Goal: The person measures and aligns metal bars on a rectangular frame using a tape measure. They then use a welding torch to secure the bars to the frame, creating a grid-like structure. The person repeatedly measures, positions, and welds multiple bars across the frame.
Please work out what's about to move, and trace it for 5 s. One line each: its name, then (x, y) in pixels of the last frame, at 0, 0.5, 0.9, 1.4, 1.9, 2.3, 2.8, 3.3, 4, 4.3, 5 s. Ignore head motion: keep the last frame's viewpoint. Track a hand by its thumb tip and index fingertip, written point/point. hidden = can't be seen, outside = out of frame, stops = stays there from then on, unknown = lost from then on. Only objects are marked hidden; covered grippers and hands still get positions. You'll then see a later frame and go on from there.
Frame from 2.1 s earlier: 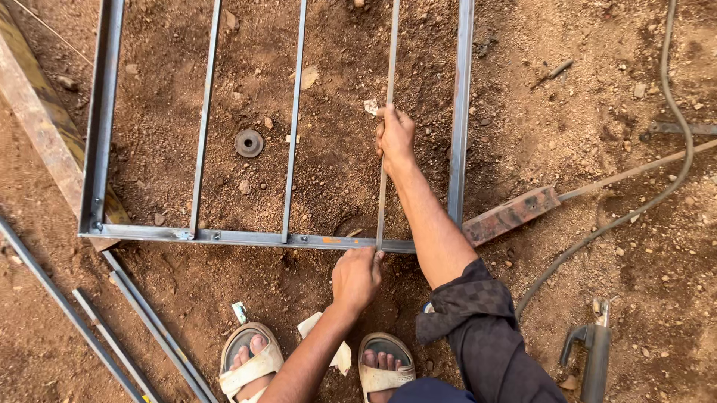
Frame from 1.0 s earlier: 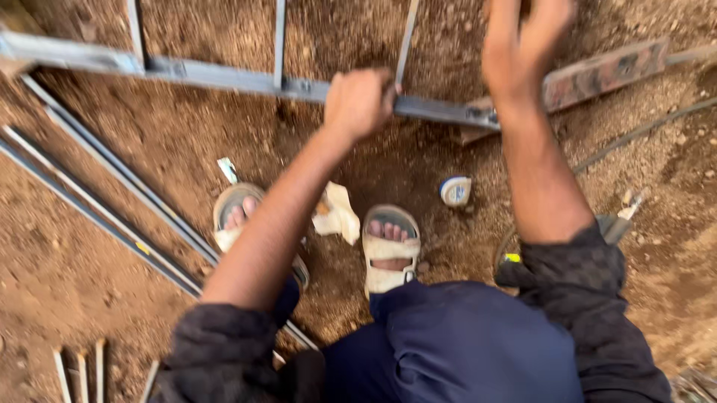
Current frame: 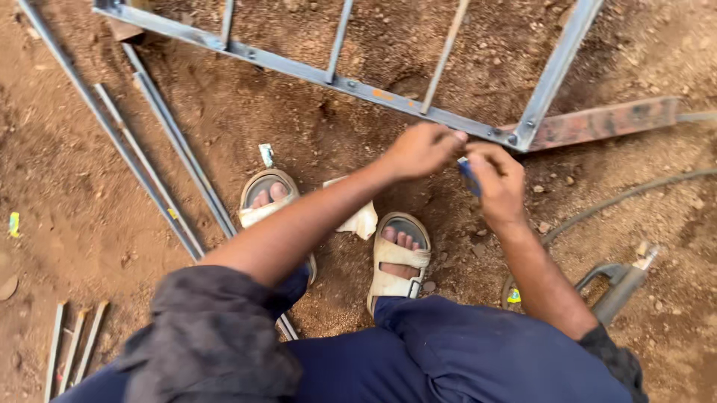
thin metal bar: (447, 52) (447, 52) outside outside (470, 13) (478, 8) outside outside outside outside (458, 31)
blue and white tape measure: (470, 175) (580, 179) (559, 189) (548, 186) (554, 189) (555, 189) (553, 188) (547, 194) (558, 204) (560, 206) (559, 122)
left hand: (460, 132)/(455, 139) (440, 52)/(421, 63) (438, 83)/(425, 87) (432, 81)/(425, 82) (431, 84)/(426, 86) (438, 85)/(428, 85) (436, 82)/(427, 85) (460, 25)/(457, 44) (460, 18)/(456, 40) (450, 11)/(450, 36) (437, 62)/(431, 66)
right hand: (476, 158)/(474, 150) (566, 167)/(561, 165) (553, 179)/(546, 177) (539, 179)/(536, 175) (548, 180)/(543, 177) (549, 181)/(545, 178) (547, 180)/(542, 178) (542, 186)/(537, 184) (556, 193)/(551, 191) (557, 198)/(553, 196) (550, 119)/(557, 120)

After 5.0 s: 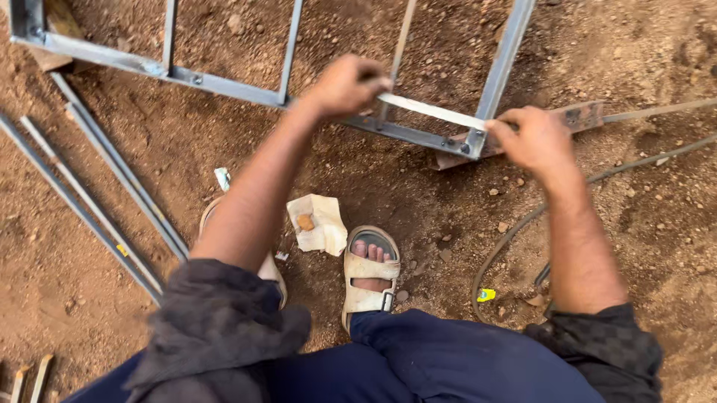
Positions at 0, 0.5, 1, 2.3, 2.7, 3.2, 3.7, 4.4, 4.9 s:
thin metal bar: (401, 47) (401, 47) (401, 47) (398, 70) (398, 70) (397, 70) (396, 73) stops
left hand: (384, 82)/(379, 86) (336, 10)/(334, 8) (379, 25)/(373, 34) (396, 80)/(390, 100) (396, 81)/(390, 100) (396, 82)/(389, 100) (382, 46)/(377, 56) (401, 61)/(389, 61) (402, 60)/(391, 63)
right hand: (493, 130)/(500, 129) (485, 135)/(495, 132) (479, 131)/(489, 128) (476, 139)/(485, 135) stops

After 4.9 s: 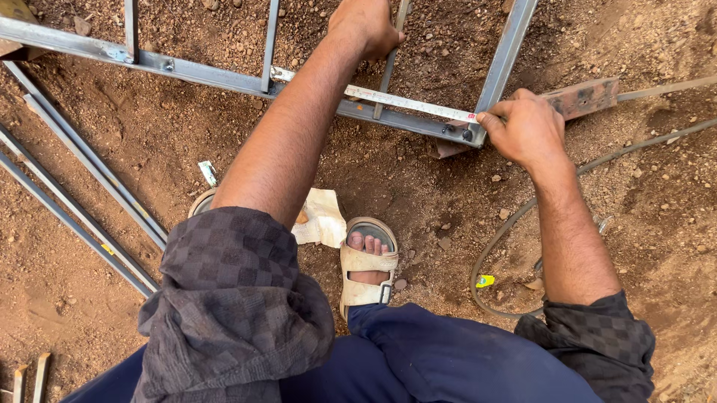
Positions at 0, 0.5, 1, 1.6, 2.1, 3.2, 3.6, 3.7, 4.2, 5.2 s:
thin metal bar: (392, 56) (392, 58) outside outside (396, 29) (402, 20) (397, 28) (399, 24) (397, 28) (394, 46)
blue and white tape measure: (493, 122) (493, 124) (493, 127) (488, 129) (489, 128) (539, 202) (446, 229) (387, 197) (262, 118) (286, 91)
right hand: (479, 124)/(488, 120) (480, 126)/(489, 121) (476, 132)/(483, 128) (472, 130)/(478, 127) (473, 129)/(481, 127) (521, 196)/(533, 191) (466, 210)/(468, 202) (408, 179)/(412, 167) (270, 102)/(261, 98) (291, 79)/(277, 78)

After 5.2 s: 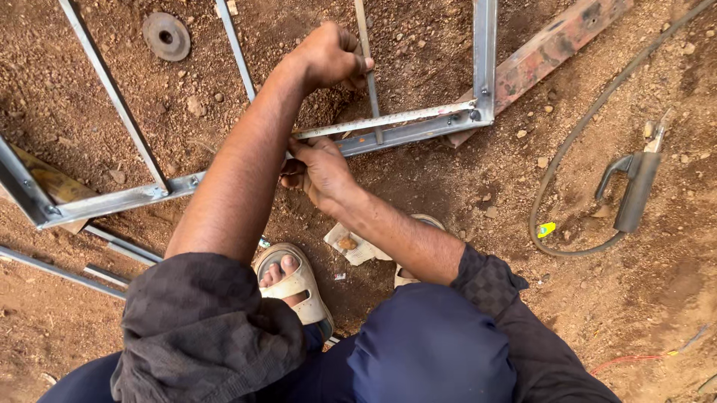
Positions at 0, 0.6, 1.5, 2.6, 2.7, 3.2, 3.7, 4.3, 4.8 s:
thin metal bar: (369, 65) (370, 72) (371, 76) (363, 48) (356, 12) outside (355, 7) (362, 47) outside
blue and white tape measure: (291, 162) (290, 166) (293, 161) (348, 283) stops
welding electrode holder with cable: (636, 188) (636, 188) (636, 188) (636, 188) (636, 188) (638, 182) (657, 189) (538, 237) (529, 231)
left hand: (370, 61)/(367, 71) (371, 60)/(368, 68) (373, 61)/(368, 70) (366, 58)/(351, 43) (363, 61)/(355, 45) (361, 53)/(361, 60) (363, 50)/(363, 56) (362, 52)/(364, 57) (354, 44)/(356, 39)
right hand: (290, 143)/(279, 147) (290, 143)/(280, 151) (291, 141)/(282, 152) (434, 219)/(432, 201) (533, 178)/(544, 172) (631, 176)/(666, 177) (691, 177)/(685, 152) (507, 266)/(554, 180) (507, 241)/(511, 177)

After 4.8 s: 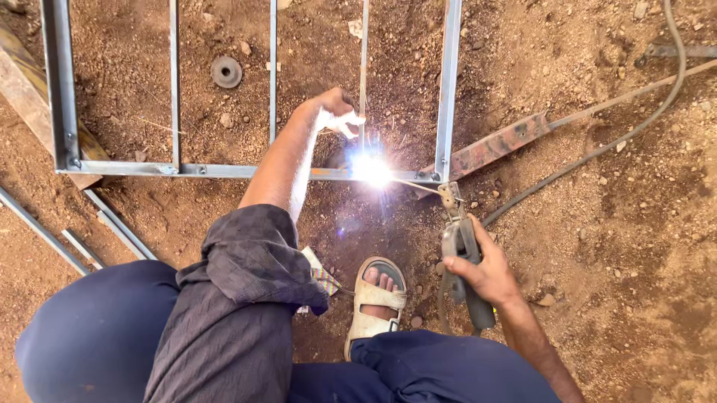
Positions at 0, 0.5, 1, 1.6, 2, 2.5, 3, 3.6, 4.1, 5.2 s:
thin metal bar: (363, 81) (361, 111) (360, 121) (360, 124) (357, 122) (357, 122) (356, 123) (356, 125) (359, 111) (331, 14)
welding electrode holder with cable: (466, 260) (462, 258) (447, 261) (440, 260) (437, 262) (433, 263) (439, 260) (449, 251) (510, 266) (507, 282)
left hand: (356, 115)/(358, 114) (358, 116)/(359, 117) (360, 113)/(361, 118) (360, 114)/(360, 119) (361, 116)/(359, 117) (357, 116)/(357, 112) (360, 115)/(357, 121) (361, 115)/(357, 121) (363, 113)/(359, 118) (324, 310)/(326, 296)
right hand: (446, 259)/(456, 217) (449, 265)/(466, 216) (431, 267)/(452, 217) (425, 266)/(447, 217) (424, 265)/(439, 221) (420, 267)/(434, 223) (428, 264)/(433, 221) (438, 253)/(435, 216) (503, 259)/(519, 233) (506, 270)/(521, 254)

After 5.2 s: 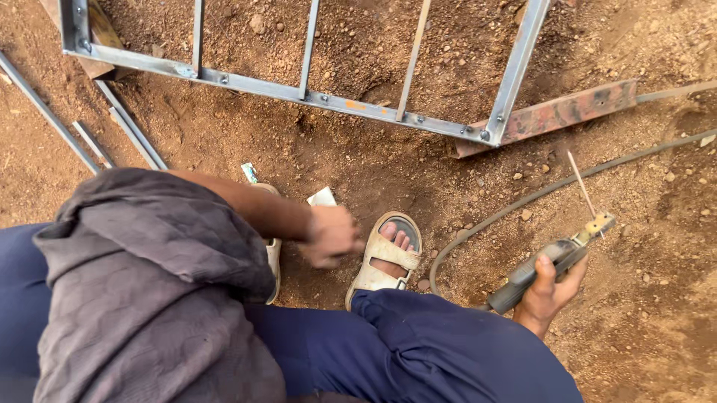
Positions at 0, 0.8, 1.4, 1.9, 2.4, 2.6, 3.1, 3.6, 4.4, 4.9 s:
thin metal bar: (414, 58) (414, 58) (414, 58) (414, 58) (414, 58) (414, 58) (414, 58) (414, 58) (414, 58) outside
blue and white tape measure: hidden (477, 1) outside hidden hidden hidden hidden outside outside outside
welding electrode holder with cable: (542, 269) outside outside outside outside outside hidden outside stops
left hand: (333, 255)/(338, 241) (514, 18)/(499, 79) outside/(456, 19) outside unknown
right hand: (543, 256)/(564, 241) (696, 294)/outside outside outside unknown

